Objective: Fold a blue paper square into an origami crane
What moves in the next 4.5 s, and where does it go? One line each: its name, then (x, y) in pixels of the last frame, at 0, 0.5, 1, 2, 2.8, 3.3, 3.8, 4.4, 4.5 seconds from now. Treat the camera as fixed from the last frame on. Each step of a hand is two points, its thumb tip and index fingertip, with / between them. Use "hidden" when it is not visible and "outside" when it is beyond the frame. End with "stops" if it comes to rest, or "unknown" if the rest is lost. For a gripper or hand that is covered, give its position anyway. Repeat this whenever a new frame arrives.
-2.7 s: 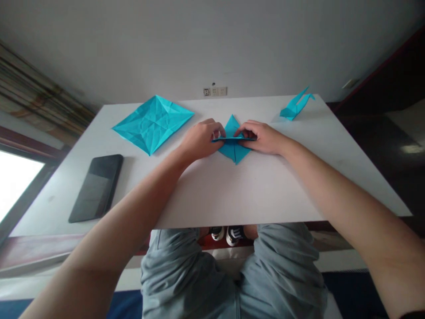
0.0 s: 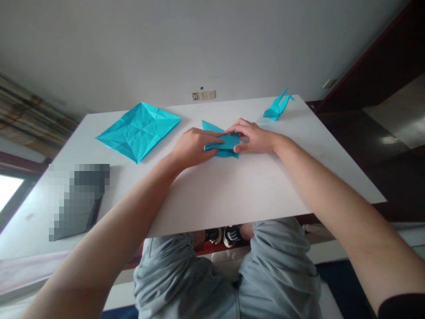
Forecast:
partly folded blue origami paper: (223, 142) (221, 136) (222, 141) (222, 142) (222, 144) (221, 146) (225, 154) (222, 145) (223, 141)
left hand: (215, 149)/(224, 143) (209, 130)/(211, 130) (207, 146)/(218, 132) (206, 145)/(218, 132) (215, 127)/(217, 131) (219, 149)/(207, 125) (219, 151)/(208, 128) (221, 138)/(212, 131) (221, 138)/(213, 135)
right hand: (229, 154)/(221, 137) (225, 146)/(227, 138) (228, 143)/(222, 135) (227, 140)/(215, 133) (222, 142)/(220, 138) (224, 145)/(222, 131) (223, 146)/(225, 134) (223, 137)/(221, 130) (224, 136)/(221, 127)

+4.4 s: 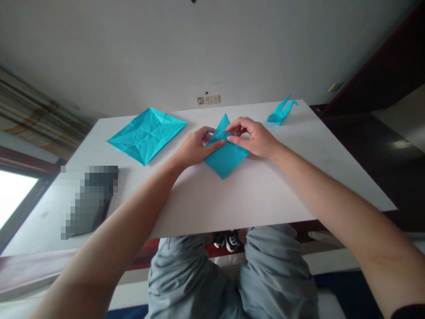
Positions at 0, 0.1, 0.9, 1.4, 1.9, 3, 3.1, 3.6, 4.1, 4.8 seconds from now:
partly folded blue origami paper: (226, 149) (228, 145) (227, 134) (230, 141) (230, 143) (233, 145) (232, 146) (232, 146) stops
left hand: (225, 142)/(217, 135) (225, 142)/(218, 139) (220, 134)/(220, 133) (227, 159)/(228, 135) (228, 163)/(229, 137) (231, 151)/(229, 143) (231, 151)/(229, 142) (230, 158)/(228, 140) (223, 154)/(226, 138) (216, 152)/(224, 133)
right hand: (227, 141)/(225, 134) (228, 140)/(225, 131) (229, 135)/(234, 118) (230, 136)/(232, 135) (230, 139)/(231, 135) (229, 140)/(229, 139) stops

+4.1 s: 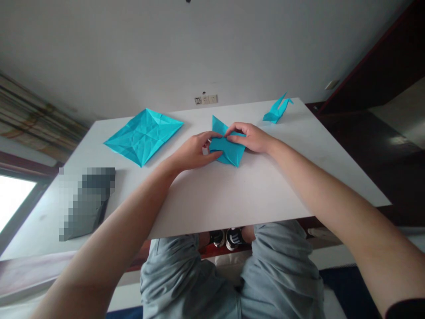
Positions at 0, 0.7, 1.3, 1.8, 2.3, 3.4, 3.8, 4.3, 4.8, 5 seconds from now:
left hand: (220, 154)/(222, 138) (212, 152)/(220, 133) (216, 144)/(220, 136) (217, 143)/(220, 137) (217, 143)/(220, 137) (216, 145)/(219, 137) (216, 145)/(220, 137) (216, 146)/(220, 137) stops

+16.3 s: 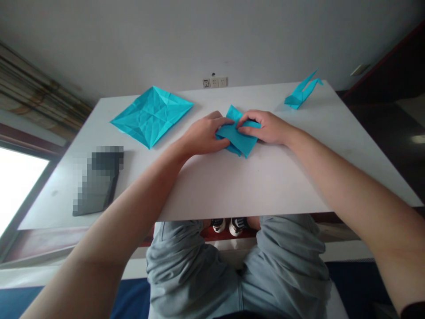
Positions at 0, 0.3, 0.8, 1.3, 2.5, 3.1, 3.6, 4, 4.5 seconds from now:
left hand: (226, 140)/(234, 125) (239, 138)/(235, 125) (221, 126)/(228, 119) (220, 127)/(221, 126) (226, 134)/(227, 129) stops

